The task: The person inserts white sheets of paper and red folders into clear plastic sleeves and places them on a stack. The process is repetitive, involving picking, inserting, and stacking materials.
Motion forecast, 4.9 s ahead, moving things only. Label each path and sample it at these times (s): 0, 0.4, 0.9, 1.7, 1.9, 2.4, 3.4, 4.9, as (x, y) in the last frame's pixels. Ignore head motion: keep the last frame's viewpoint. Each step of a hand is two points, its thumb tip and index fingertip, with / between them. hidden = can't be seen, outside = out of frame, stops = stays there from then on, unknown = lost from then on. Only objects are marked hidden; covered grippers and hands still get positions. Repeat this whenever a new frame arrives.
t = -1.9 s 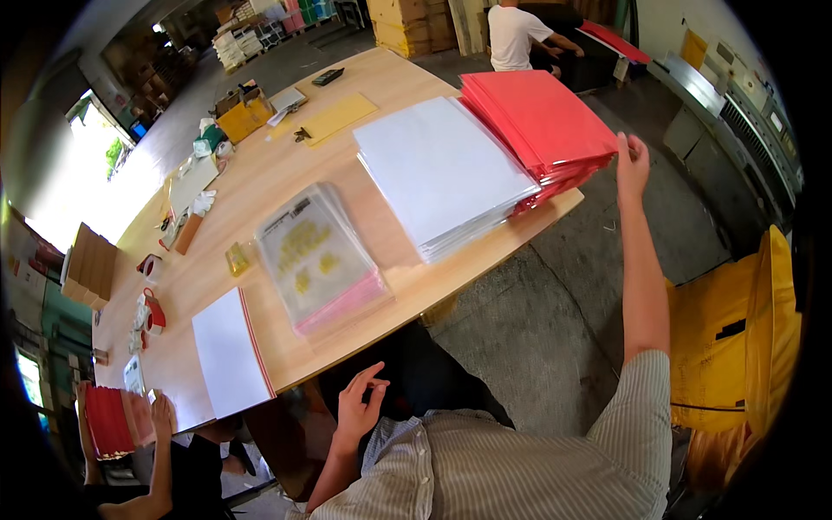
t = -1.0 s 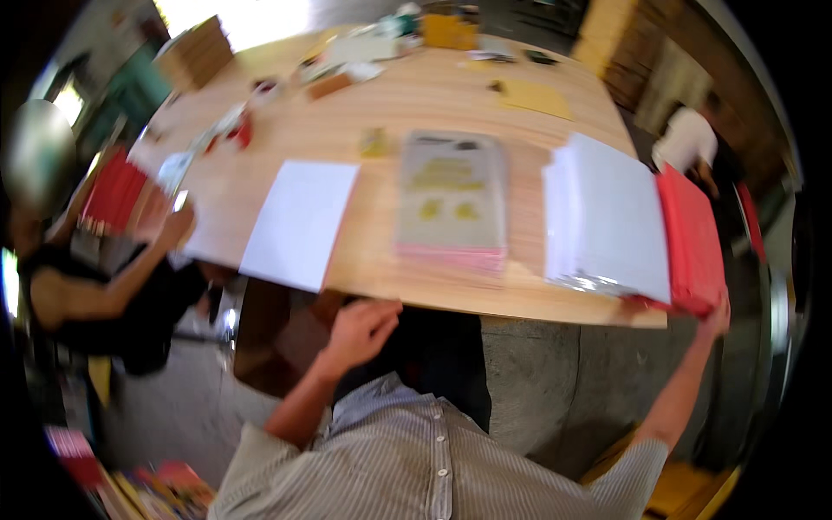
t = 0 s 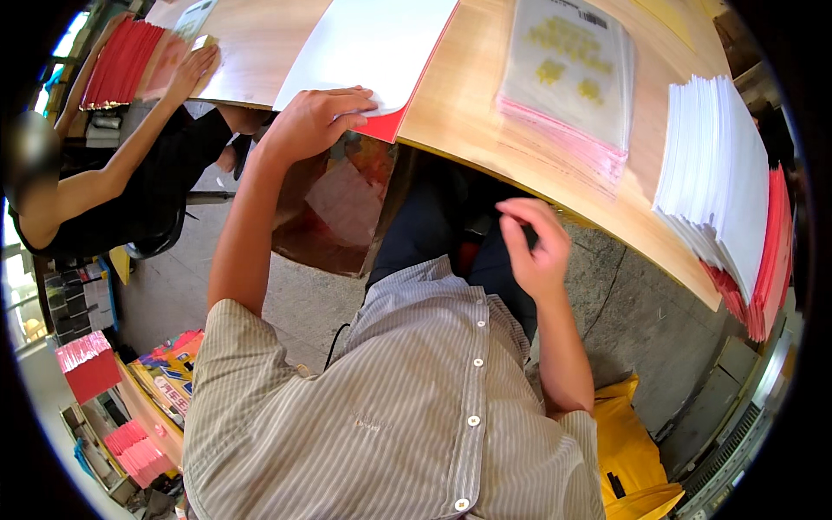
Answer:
white paper sheets: (372, 45) (373, 38) (371, 46) (444, 107) (485, 134) (536, 172) (602, 285) (546, 295)
clear printed plastic sleeve: (569, 71) (569, 71) (569, 71) (569, 71) (569, 71) (569, 71) (574, 74) (561, 107)
left hand: (356, 118)/(366, 104) (355, 107)/(361, 91) (364, 133)/(362, 97) (336, 93)/(356, 77) (402, 121)/(413, 107) (495, 188)/(504, 171) (515, 115)/(520, 108) (525, 164)/(524, 160)
right hand: (505, 220)/(508, 206) (409, 121)/(391, 120) (379, 94)/(372, 93) (540, 219)/(519, 205) (575, 238)/(546, 220) (550, 268)/(558, 240) (590, 350)/(583, 320) (570, 350)/(576, 323)

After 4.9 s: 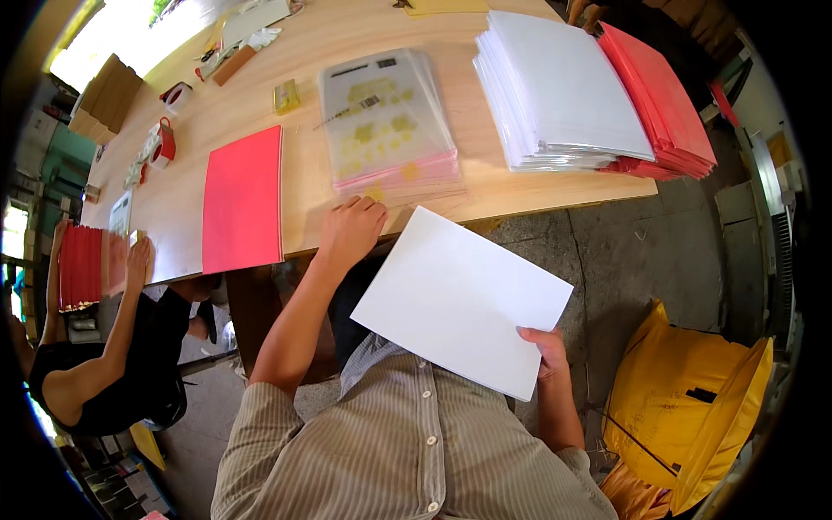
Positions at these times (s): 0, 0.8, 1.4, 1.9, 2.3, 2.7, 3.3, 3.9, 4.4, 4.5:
white paper sheets: (464, 299) (491, 282) (490, 284) (495, 288) (495, 284) (494, 281) (487, 275) (483, 276) (478, 273) (477, 272)
clear printed plastic sleeve: (387, 153) (386, 163) (382, 165) (386, 167) (386, 167) (385, 170) (384, 164) stops
left hand: (382, 215)/(380, 213) (388, 244)/(394, 236) (387, 246)/(391, 239) (396, 249)/(399, 244) (395, 258)/(404, 245) (399, 262)/(407, 249) (394, 265)/(402, 249) (406, 260)/(405, 248) (418, 239)/(433, 229) (428, 235)/(442, 225)
right hand: (521, 327)/(517, 303) (539, 320)/(542, 295) (533, 322)/(536, 298) (535, 329)/(542, 305) (532, 325)/(541, 301) (528, 324)/(533, 301) (529, 317)/(529, 298) (529, 317)/(523, 301) (522, 320)/(519, 298) (522, 320)/(519, 297)

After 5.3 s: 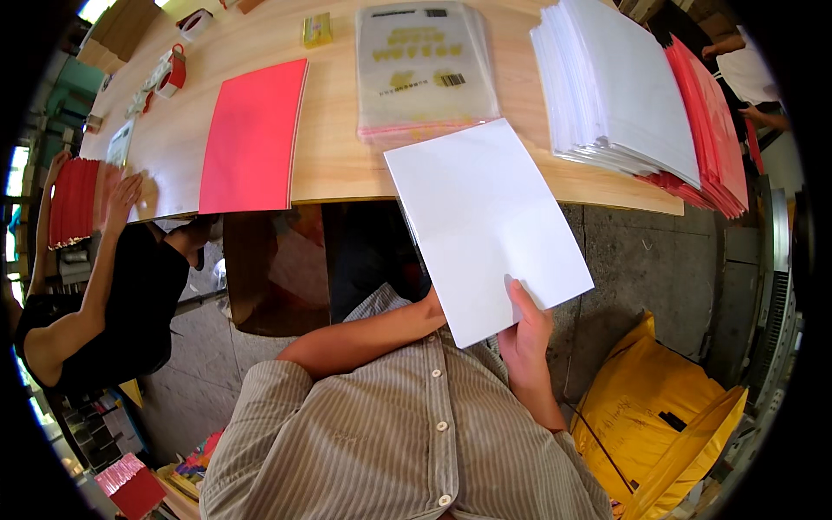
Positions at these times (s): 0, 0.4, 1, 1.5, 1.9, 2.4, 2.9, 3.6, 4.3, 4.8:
white paper sheets: (485, 226) (472, 199) (460, 195) (471, 165) (462, 155) (465, 147) (463, 112) (443, 114) stops
clear printed plastic sleeve: (446, 143) (444, 135) (442, 136) (460, 136) (454, 134) (463, 144) (463, 114) (442, 116) stops
left hand: (475, 256)/(496, 252) (468, 234)/(482, 225) (448, 253)/(452, 238) (449, 244)/(457, 226) (449, 228)/(452, 208) (449, 225)/(454, 208) (456, 214)/(467, 212) (411, 202)/(425, 203) (494, 213)/(500, 199) (511, 195)/(514, 189)
right hand: (515, 283)/(525, 257) (502, 248)/(505, 232) (489, 271)/(485, 259) (491, 241)/(487, 226) (489, 221)/(483, 208) (487, 218)/(486, 198) (482, 179)/(483, 163) (448, 168)/(449, 158) (519, 197)/(510, 198) (523, 197)/(514, 193)

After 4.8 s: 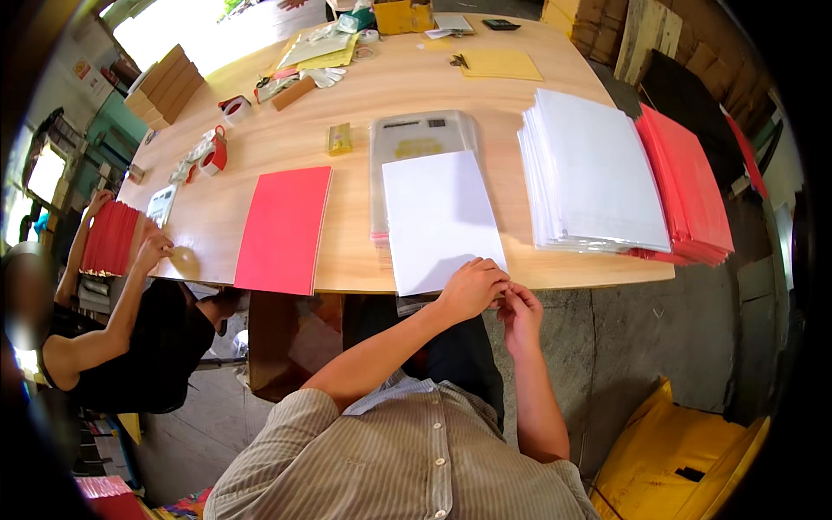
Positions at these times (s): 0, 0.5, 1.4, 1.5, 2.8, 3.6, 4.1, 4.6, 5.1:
left hand: (501, 287)/(504, 281) (502, 284)/(501, 282) (510, 285)/(510, 283) (510, 285)/(510, 284) (374, 351)/(375, 349) (238, 355)/(226, 341) (381, 345)/(371, 300) (413, 294)/(412, 289) (412, 282)/(408, 277)
right hand: (512, 287)/(504, 285) (521, 274)/(507, 285) (525, 272)/(514, 284) (525, 273)/(514, 285) (524, 275)/(518, 285) (519, 278)/(512, 288) (494, 310)/(490, 273) (496, 275)/(498, 272) (497, 266)/(501, 264)

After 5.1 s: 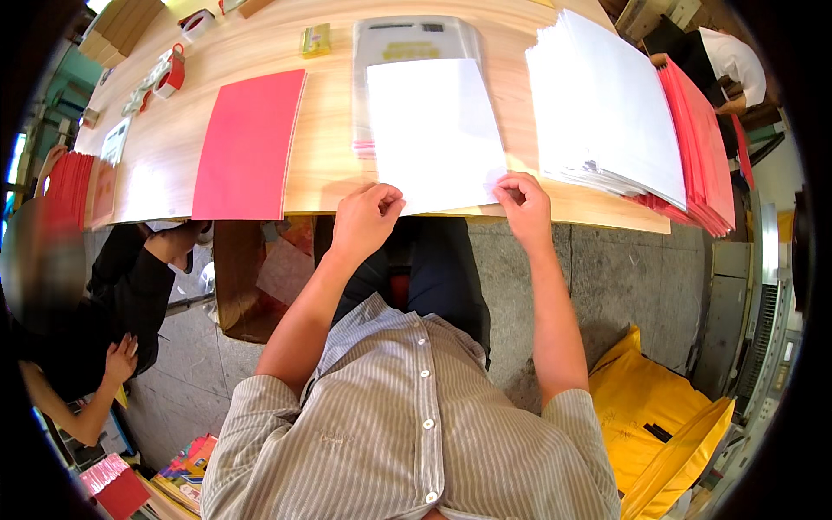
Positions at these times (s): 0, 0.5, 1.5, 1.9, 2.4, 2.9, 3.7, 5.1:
white paper sheets: (435, 133) (433, 131) (433, 122) (431, 119) (506, 52) (631, 104) (624, 100) (624, 100)
clear printed plastic sleeve: (435, 134) (433, 131) (433, 122) (431, 119) (506, 52) (631, 104) (624, 100) (624, 100)
clear printed plastic sleeve: hidden hidden hidden hidden (410, 64) (410, 64) (413, 81) (424, 120)
left hand: (399, 202)/(394, 196) (395, 212)/(400, 190) (407, 206)/(412, 184) (400, 203)/(410, 187) (383, 220)/(370, 189) (370, 225)/(364, 204) (395, 154)/(397, 143) (356, 226)/(354, 207)
right hand: (495, 190)/(500, 188) (506, 185)/(509, 173) (536, 255)/(566, 203) (460, 175)/(452, 182) (553, 149)/(542, 148) (659, 175)/(650, 179) (549, 240)/(540, 238) (462, 244)/(456, 244)

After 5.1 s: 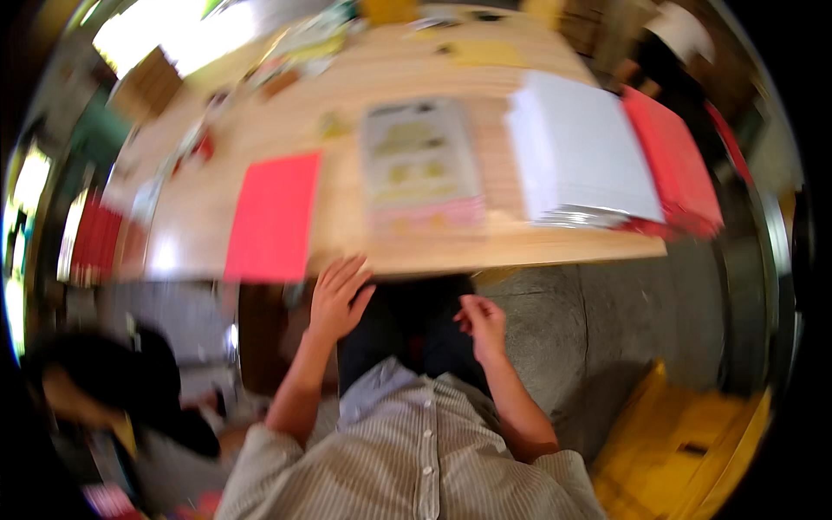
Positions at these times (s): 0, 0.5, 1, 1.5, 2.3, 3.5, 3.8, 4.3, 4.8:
red paper sheets: (273, 216) (273, 216) (273, 216) (275, 225) (273, 242) (272, 246) (270, 244) (273, 221) (267, 206)
left hand: (370, 288)/(367, 271) (295, 294)/(286, 274) (296, 281)/(294, 272) (292, 281)/(295, 275) (293, 279)/(293, 267) (291, 276)/(290, 263) (290, 273)/(290, 268) (292, 270)/(286, 248) (255, 259)/(255, 234)
right hand: (466, 299)/(461, 300) (392, 326)/(390, 322) (413, 324)/(410, 323) (417, 325)/(414, 327) unknown

